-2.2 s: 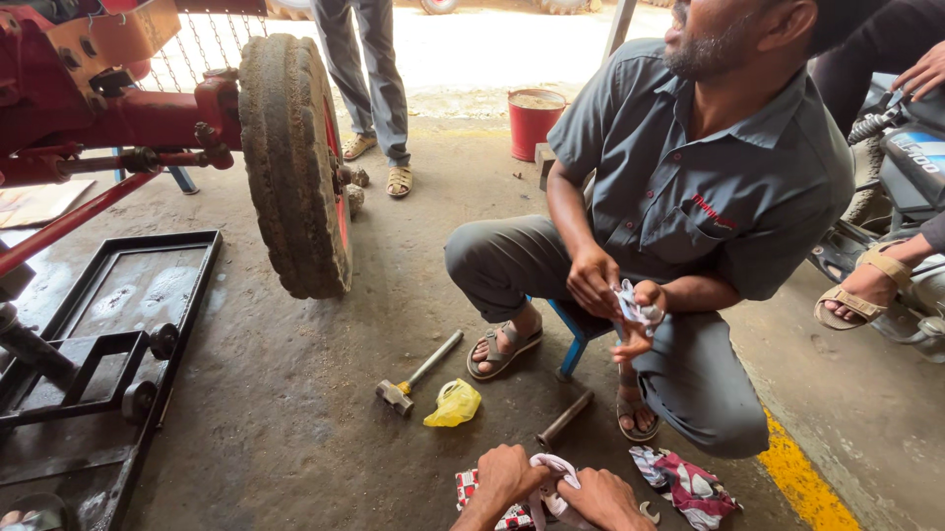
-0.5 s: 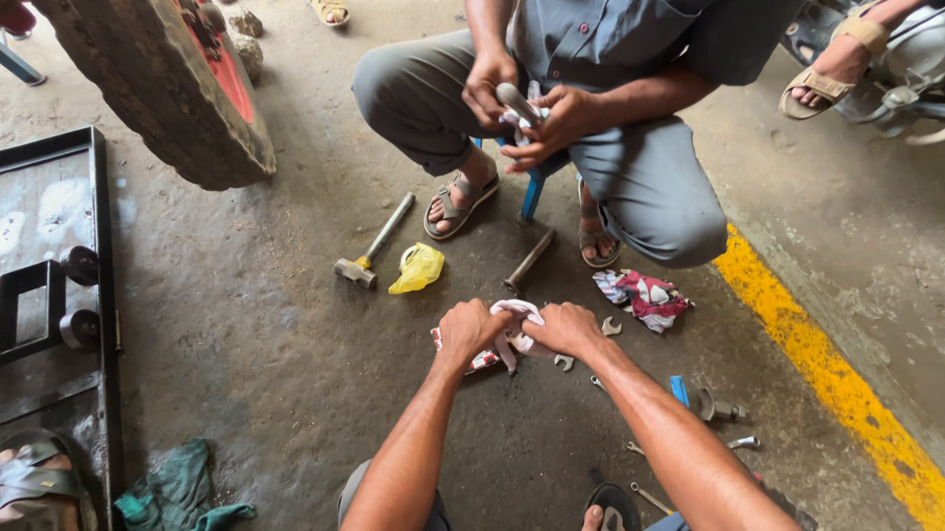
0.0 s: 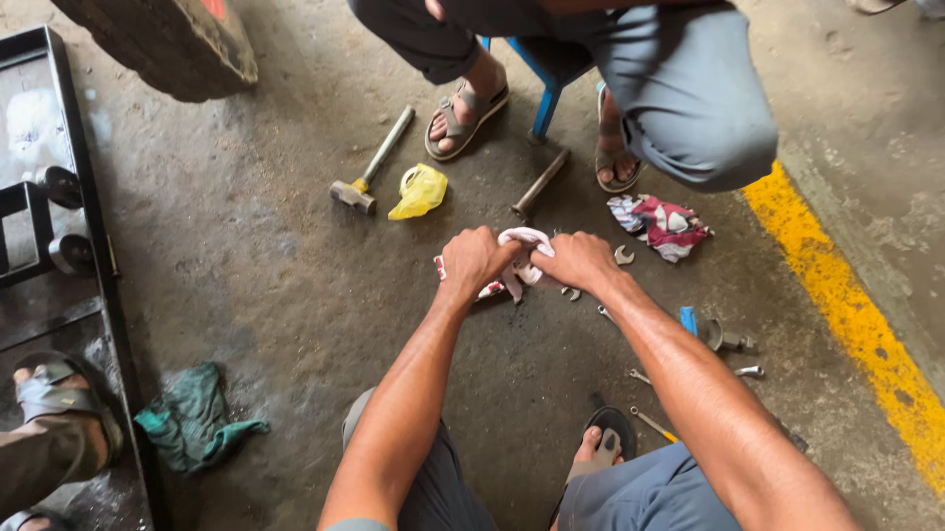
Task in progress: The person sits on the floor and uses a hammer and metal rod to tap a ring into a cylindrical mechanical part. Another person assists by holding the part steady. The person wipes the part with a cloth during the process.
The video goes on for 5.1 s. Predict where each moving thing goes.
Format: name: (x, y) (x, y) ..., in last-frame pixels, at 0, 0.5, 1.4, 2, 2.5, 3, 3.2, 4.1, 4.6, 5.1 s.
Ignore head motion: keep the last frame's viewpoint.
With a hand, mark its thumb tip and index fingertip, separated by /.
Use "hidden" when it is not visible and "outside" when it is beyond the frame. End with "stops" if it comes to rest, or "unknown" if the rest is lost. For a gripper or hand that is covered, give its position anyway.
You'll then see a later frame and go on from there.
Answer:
left hand: (518, 245)/(497, 250) (518, 246)/(496, 253) (517, 250)/(495, 253) (521, 248)/(492, 253) (518, 246)/(493, 252) (514, 234)/(496, 242) (513, 235)/(496, 243) (512, 239)/(493, 246) (513, 235)/(493, 244) (507, 228)/(496, 238)
right hand: (539, 258)/(555, 257) (539, 258)/(558, 261) (540, 258)/(561, 261) (538, 261)/(557, 263) (537, 257)/(558, 261) (535, 240)/(553, 239) (535, 241)/(550, 243) (536, 248)/(550, 257) (535, 240)/(546, 246) (535, 232)/(545, 239)

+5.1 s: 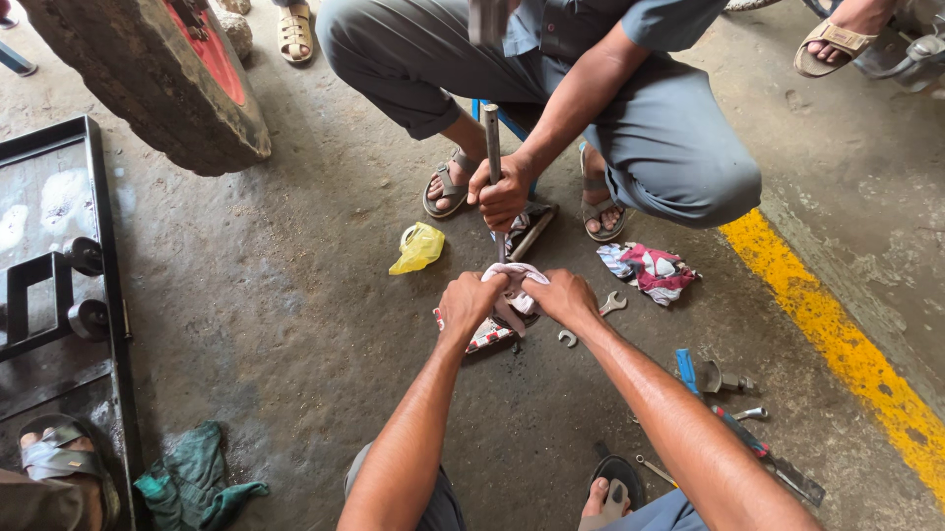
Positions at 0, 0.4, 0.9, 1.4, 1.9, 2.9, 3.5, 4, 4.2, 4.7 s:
pale pink cloth: (514, 280) (514, 283) (517, 307) (511, 281) (507, 282) (512, 288) (510, 281) (508, 279) (509, 277) (516, 298)
left hand: (501, 279)/(492, 289) (501, 281)/(492, 288) (507, 289)/(488, 298) (505, 282)/(492, 291) (499, 282)/(485, 291) (501, 289)/(485, 297) (503, 282)/(489, 291) (496, 283)/(485, 288) (498, 284)/(485, 289) (520, 290)/(494, 316)
right hand: (529, 283)/(539, 289) (527, 286)/(536, 296) (528, 295)/(540, 300) (525, 286)/(536, 285) (520, 285)/(533, 283) (526, 292)/(534, 297) (524, 284)/(534, 282) (519, 279)/(542, 264) (517, 286)/(540, 263) (541, 288)/(547, 280)

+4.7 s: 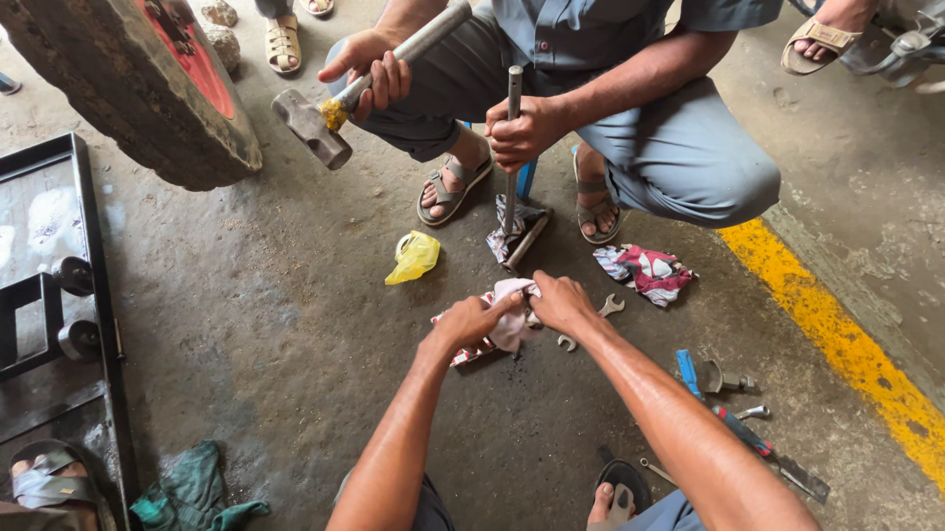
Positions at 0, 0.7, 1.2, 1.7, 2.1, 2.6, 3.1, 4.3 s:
pale pink cloth: (511, 307) (515, 338) (497, 293) (493, 286) (496, 288) (498, 287) (497, 303) (500, 298)
left hand: (514, 299)/(489, 326) (499, 319)/(493, 293) (485, 290)/(465, 270) (481, 292)/(464, 277) (484, 288)/(469, 277) (485, 291)/(471, 282) (469, 287)/(470, 287) (488, 291)/(479, 299)
right hand: (535, 296)/(541, 287) (511, 312)/(513, 282) (499, 291)/(518, 313) (495, 296)/(522, 300) (500, 283)/(529, 274) (498, 296)/(523, 303) (513, 298)/(533, 302) (514, 291)/(529, 293)

